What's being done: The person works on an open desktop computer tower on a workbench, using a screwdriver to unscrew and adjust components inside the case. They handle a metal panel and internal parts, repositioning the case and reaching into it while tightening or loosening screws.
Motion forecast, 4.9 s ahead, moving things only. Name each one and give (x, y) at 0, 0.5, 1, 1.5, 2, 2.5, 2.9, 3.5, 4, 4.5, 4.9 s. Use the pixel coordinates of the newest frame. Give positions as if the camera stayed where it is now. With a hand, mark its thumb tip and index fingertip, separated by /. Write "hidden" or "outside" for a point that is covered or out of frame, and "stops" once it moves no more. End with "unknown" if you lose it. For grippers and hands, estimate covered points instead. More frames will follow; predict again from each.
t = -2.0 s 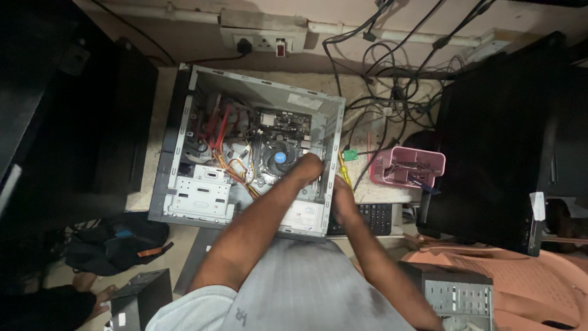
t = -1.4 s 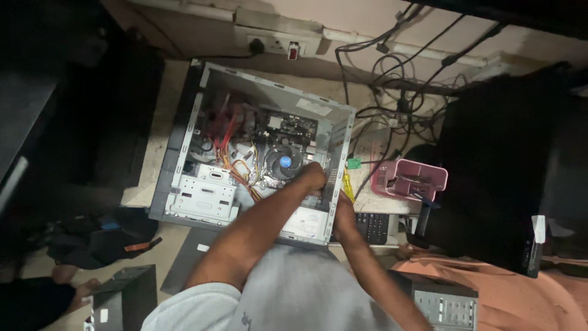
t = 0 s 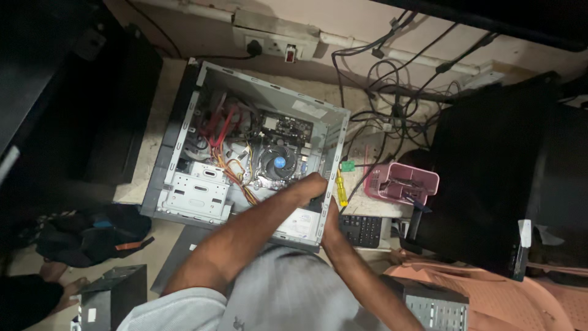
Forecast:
open computer tower case: (250, 154) (247, 156) (247, 153) (246, 154) (249, 153) (249, 153) (250, 153) (251, 155) (256, 155) (266, 160) (274, 161)
left hand: (334, 188)/(335, 191) (326, 180)/(329, 184) (318, 178)/(315, 186) (323, 175)/(318, 177) (328, 170)/(327, 173) (326, 167)/(324, 168) (329, 170)/(332, 171) (331, 173)/(335, 177) (341, 177)/(344, 186) (344, 183)/(343, 189) (351, 179)/(347, 180)
right hand: (329, 187)/(315, 184) (323, 185)/(312, 182) (320, 177)/(307, 174) (318, 181)/(309, 179) (327, 167)/(321, 165) (332, 165)/(323, 161) (327, 165)/(316, 164) (329, 167)/(317, 166) (336, 180)/(321, 181) (345, 182)/(332, 182) (355, 179)/(341, 178)

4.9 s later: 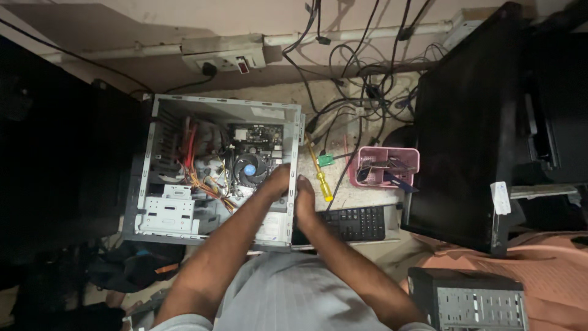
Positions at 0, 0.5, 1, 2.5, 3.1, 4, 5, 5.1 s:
open computer tower case: (216, 171) (220, 170) (199, 178) (166, 169) (160, 164) (169, 159) (171, 151) (175, 151)
left hand: (303, 173)/(304, 175) (309, 155)/(312, 157) (297, 158)/(298, 152) (234, 186)/(242, 160) (239, 178)/(245, 156) (239, 184)/(246, 155) (249, 184)/(248, 154) (249, 186)/(250, 156)
right hand: (301, 173)/(288, 174) (316, 141)/(298, 140) (293, 150)/(279, 151) (274, 179)/(281, 172) (269, 177)/(279, 171) (272, 173)/(284, 168) (272, 170)/(273, 163) (274, 171)/(275, 164)

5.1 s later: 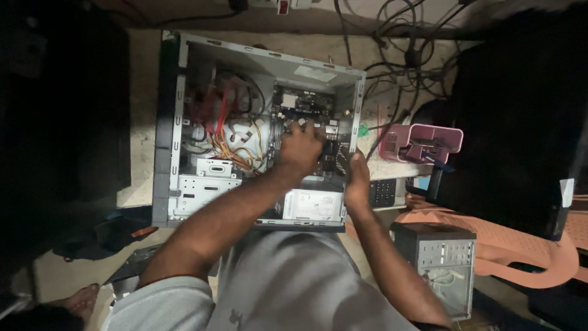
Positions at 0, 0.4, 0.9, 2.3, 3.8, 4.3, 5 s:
yellow screwdriver: hidden hidden hidden hidden (409, 169) (453, 201) (433, 181)
left hand: (317, 168)/(317, 132) (312, 169)/(323, 131) (307, 150)/(272, 133) (307, 156)/(279, 147) (399, 146)/(399, 140) (393, 107)/(389, 107) (416, 131)/(413, 120)
right hand: (357, 156)/(346, 144) (350, 158)/(344, 152) (342, 162)/(340, 151) (346, 162)/(346, 143) (412, 190)/(422, 176) (476, 221)/(487, 213) (432, 184)/(465, 169)

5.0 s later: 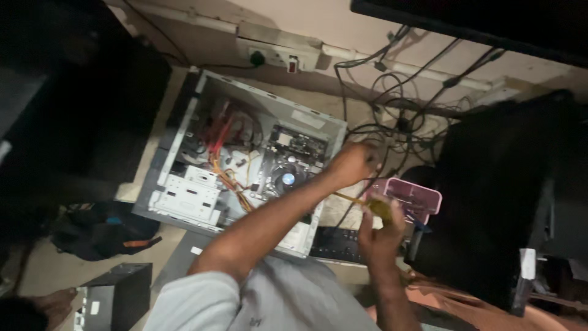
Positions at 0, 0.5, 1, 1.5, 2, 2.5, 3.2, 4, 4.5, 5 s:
yellow screwdriver: (366, 204) (405, 194) (343, 172) (341, 179) (343, 184) (353, 173) (335, 138) (323, 124) (322, 124) (316, 119)
left hand: (373, 170)/(372, 161) (275, 139)/(274, 130) (270, 133)/(268, 122) (268, 134)/(265, 122) (267, 134)/(263, 121) (271, 135)/(267, 125) (286, 153)/(286, 129) (272, 176)/(288, 153) stops
right hand: (367, 208)/(391, 195) (431, 212)/(487, 234) (366, 181)/(411, 199) (363, 190)/(409, 212) (364, 195)/(411, 218) (374, 187)/(422, 199) (358, 146)/(388, 143) (332, 134)/(350, 113) (331, 131)/(347, 111) (322, 126)/(336, 107)

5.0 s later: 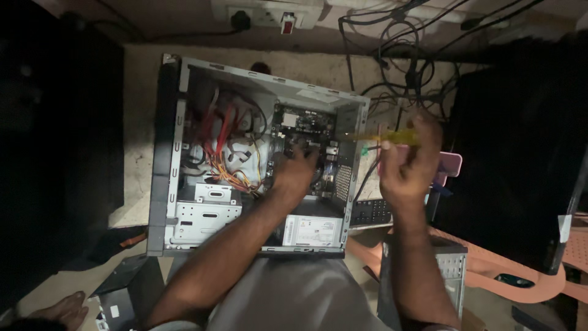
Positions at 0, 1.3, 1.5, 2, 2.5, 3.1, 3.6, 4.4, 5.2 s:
black motherboard with CPU fan: (304, 150) (305, 156) stops
yellow screwdriver: (379, 137) (387, 158) (398, 161) (397, 164) (395, 164) (400, 164) (397, 163) (571, 281) outside
left hand: (299, 177)/(314, 149) (300, 193)/(317, 159) (303, 196)/(320, 161) (303, 197)/(320, 165) (304, 200)/(322, 162) (306, 203)/(323, 161) (307, 205)/(324, 162) (322, 202)/(330, 163) (399, 135)/(397, 135)
right hand: (388, 144)/(412, 124) (399, 148)/(410, 120) (410, 154)/(431, 126) (405, 154)/(425, 120) (403, 162)/(411, 131) (408, 158)/(418, 127) (412, 157)/(419, 128) outside outside

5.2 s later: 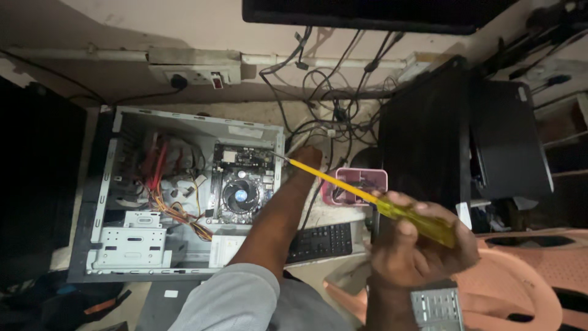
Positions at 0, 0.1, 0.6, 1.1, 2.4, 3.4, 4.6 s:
yellow screwdriver: (369, 198) (371, 196) (387, 194) (350, 207) (347, 225) (230, 245) (172, 245)
left hand: (314, 155)/(314, 156) (315, 153)/(315, 155) (322, 152)/(321, 149) (210, 169)/(207, 169) (207, 195)/(206, 194) (190, 218)/(194, 211) (188, 210)/(189, 203)
right hand: (406, 221)/(458, 226) (417, 215)/(469, 218) (440, 214)/(494, 222) (405, 220)/(462, 223) (397, 219)/(456, 215) (253, 242)/(265, 224) (189, 245)/(188, 226)

